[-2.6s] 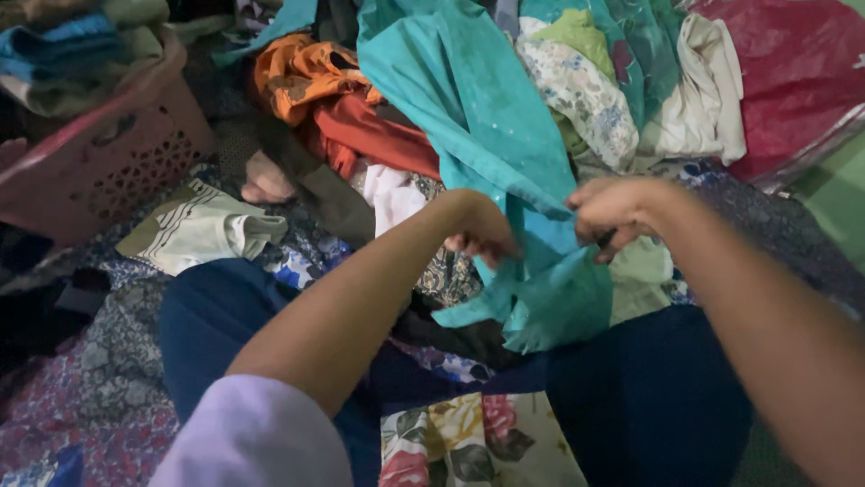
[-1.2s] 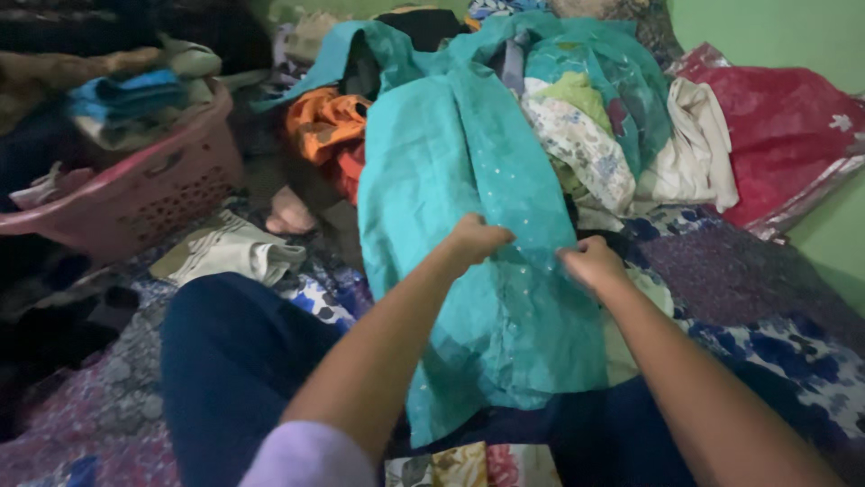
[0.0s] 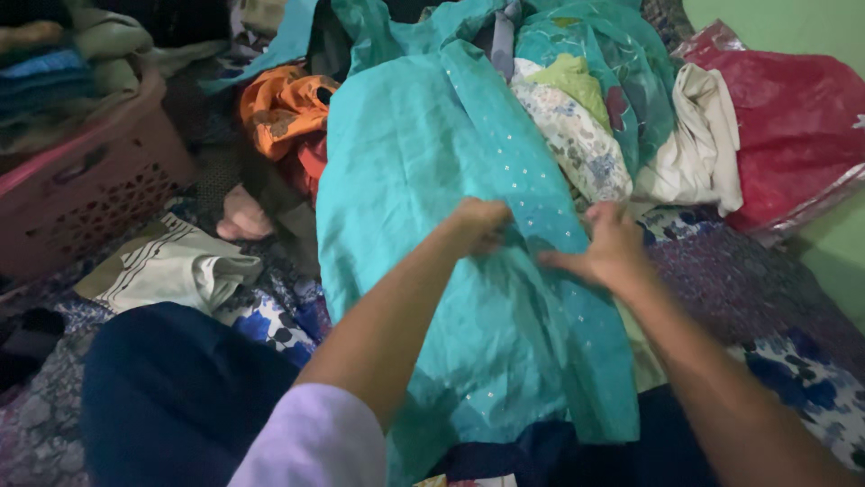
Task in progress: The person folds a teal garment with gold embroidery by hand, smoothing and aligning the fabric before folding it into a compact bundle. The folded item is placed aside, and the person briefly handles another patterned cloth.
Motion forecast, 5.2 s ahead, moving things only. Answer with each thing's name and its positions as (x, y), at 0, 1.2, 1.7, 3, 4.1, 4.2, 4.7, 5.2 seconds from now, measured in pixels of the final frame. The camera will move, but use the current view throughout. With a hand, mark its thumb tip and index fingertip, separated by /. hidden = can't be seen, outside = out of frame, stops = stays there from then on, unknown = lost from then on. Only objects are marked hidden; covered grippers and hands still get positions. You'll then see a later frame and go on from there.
teal garment with gold embroidery: (453, 223) (499, 218) (498, 207) (426, 196) (410, 210) (412, 216) (426, 199) (442, 210)
left hand: (514, 215)/(509, 223) (536, 52)/(537, 60) (515, 51)/(509, 40) (372, 112)/(363, 92) (412, 158)/(390, 137) (396, 166)/(355, 145) (437, 223)/(441, 231) (496, 328)/(494, 343)
right hand: (543, 261)/(594, 210) (674, 236)/(660, 238) (646, 222)/(626, 224) (378, 288)/(385, 262) (492, 258)/(507, 253) (499, 260)/(511, 257) (522, 257)/(517, 261) (547, 320)/(562, 326)

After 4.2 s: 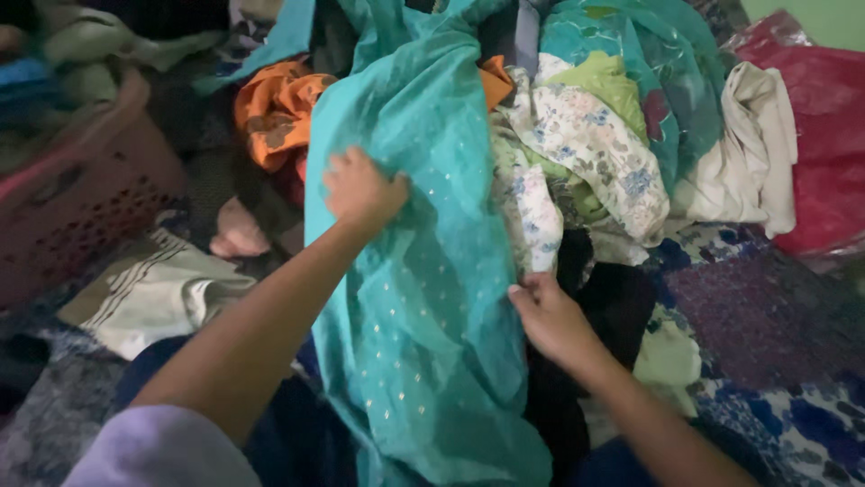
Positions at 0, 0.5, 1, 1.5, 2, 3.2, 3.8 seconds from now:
teal garment with gold embroidery: (419, 237) (434, 225) (452, 233) (439, 226) (433, 213) (432, 233) (475, 228)
left hand: (404, 180)/(358, 155) (445, 257)/(450, 261) (507, 369)/(504, 380) (411, 151)/(408, 156) (441, 56)/(421, 71) (355, 170)/(338, 172) (512, 193)/(493, 198)
right hand: (514, 290)/(527, 282) (540, 292)/(534, 291) (565, 361)/(580, 362) (507, 209)/(539, 169) (432, 128)/(459, 86) (405, 258)/(435, 212) (507, 301)/(515, 296)

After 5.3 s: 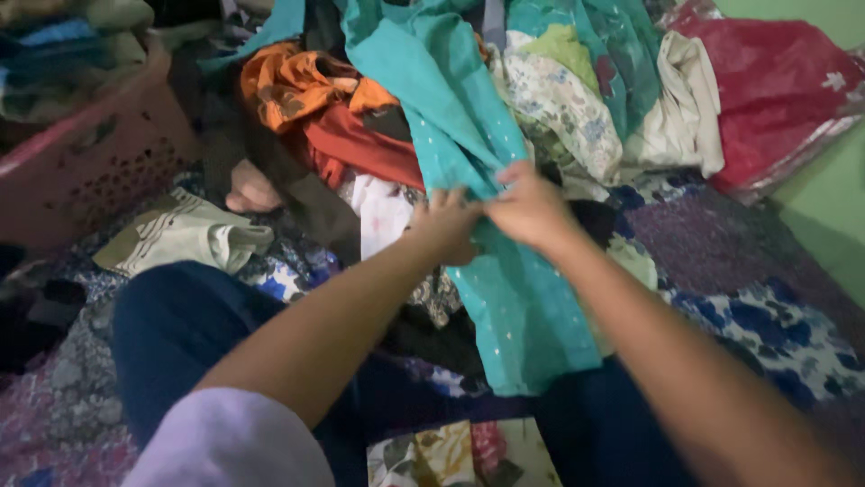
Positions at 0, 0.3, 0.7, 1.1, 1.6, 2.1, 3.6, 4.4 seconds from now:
teal garment with gold embroidery: (480, 176) (474, 180) (468, 151) (454, 162) (454, 148) (475, 143) (504, 186) (497, 167)
left hand: (474, 250)/(479, 200) (421, 175)/(426, 168) (365, 92)/(368, 99) (372, 53)/(369, 67) (468, 17)/(470, 15) (416, 125)/(451, 78) (468, 184)/(446, 199) (509, 256)/(519, 241)
right hand: (490, 209)/(503, 185) (441, 159)/(441, 144) (430, 129)/(433, 108) (399, 130)/(432, 67) (465, 112)/(462, 111) (516, 147)/(505, 108) (449, 264)/(445, 268) (595, 307)/(589, 306)

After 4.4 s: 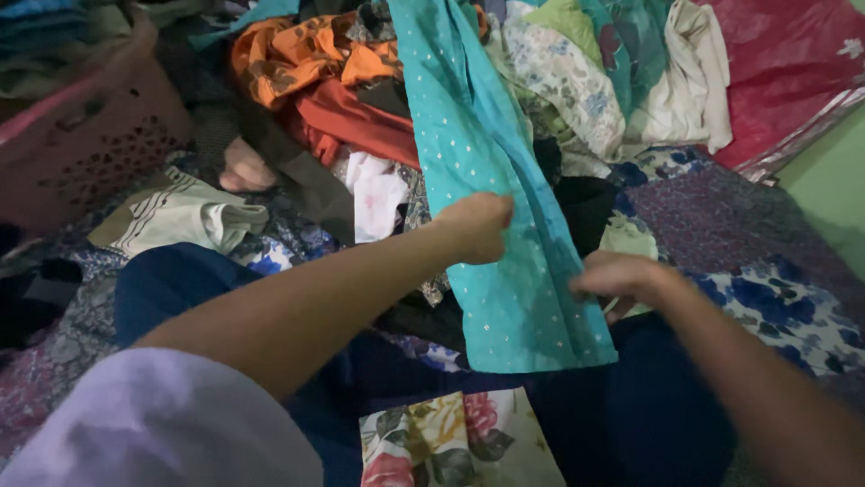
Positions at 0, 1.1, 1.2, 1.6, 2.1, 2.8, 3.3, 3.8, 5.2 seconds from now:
teal garment with gold embroidery: (480, 149) (466, 150) (462, 152) (453, 164) (438, 164) (420, 172) (401, 170) (398, 171) (442, 163)
left hand: (490, 239)/(501, 224) (417, 134)/(404, 141) (391, 152)/(385, 155) (384, 156)/(378, 166) (371, 150)/(348, 152) (377, 97)/(363, 116) (299, 134)/(270, 125) (316, 182)/(319, 197) (374, 88)/(364, 96)
right hand: (578, 290)/(573, 290) (449, 220)/(448, 224) (415, 226)/(417, 228) (364, 277)/(397, 268) (346, 223)/(379, 243) (443, 134)/(451, 120) (437, 154)/(455, 127) (427, 161)/(454, 134) (463, 192)/(488, 168)

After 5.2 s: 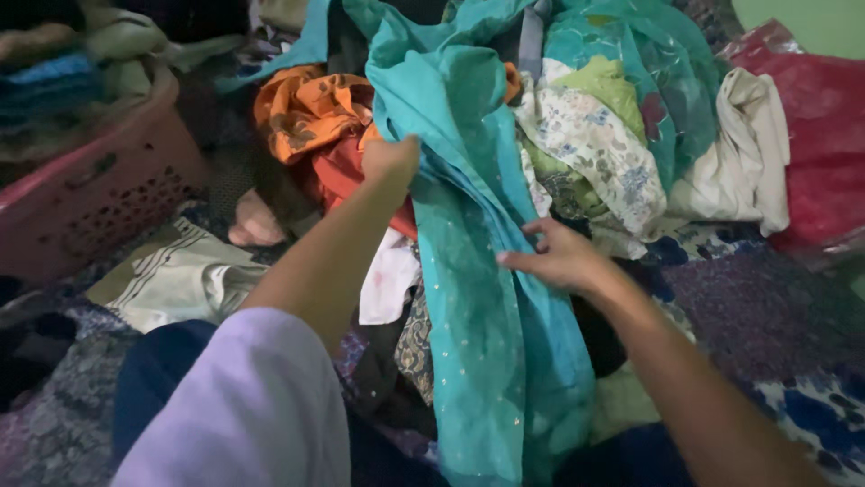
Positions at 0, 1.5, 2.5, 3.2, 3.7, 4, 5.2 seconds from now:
teal garment with gold embroidery: (480, 223) (504, 238) (504, 237) (492, 223) (465, 186) (469, 187) (477, 166)
left hand: (413, 141)/(403, 146) (513, 388)/(545, 365) (465, 390)/(527, 350) (465, 349)/(468, 362) (400, 216)/(406, 171) (448, 213)/(424, 164) (448, 234)/(467, 209)
right hand: (502, 262)/(530, 230) (586, 411)/(592, 406) (584, 390)/(534, 351) (562, 353)/(539, 338) (512, 221)/(533, 158) (512, 229)/(503, 204) (527, 256)/(519, 212)

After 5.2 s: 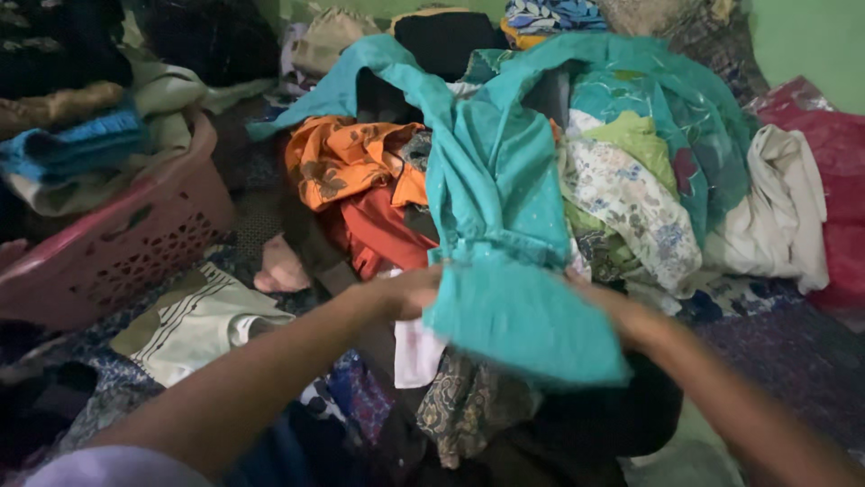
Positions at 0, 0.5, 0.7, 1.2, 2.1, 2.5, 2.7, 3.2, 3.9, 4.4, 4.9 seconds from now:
teal garment with gold embroidery: (503, 230) (510, 253) (511, 250) (504, 258) (526, 245) (537, 244) (522, 248) (520, 256) (510, 304) stops
left hand: (474, 303)/(492, 275) (474, 341)/(480, 380) (483, 358)/(481, 358) (438, 260)/(426, 255) (476, 104)/(456, 99) (539, 189)/(513, 158) (531, 214)/(507, 185) (521, 242)/(501, 206) (504, 316)/(498, 325) (443, 223)/(408, 205) (440, 165)/(422, 150)
right hand: (553, 325)/(543, 276) (585, 373)/(582, 379) (579, 371)/(587, 376) (583, 321)/(583, 213) (510, 326)/(496, 244) (492, 317)/(487, 247) (472, 274)/(481, 245) (466, 284)/(473, 251) (471, 344)/(472, 335) (478, 345)/(478, 342) (471, 342)/(479, 341)

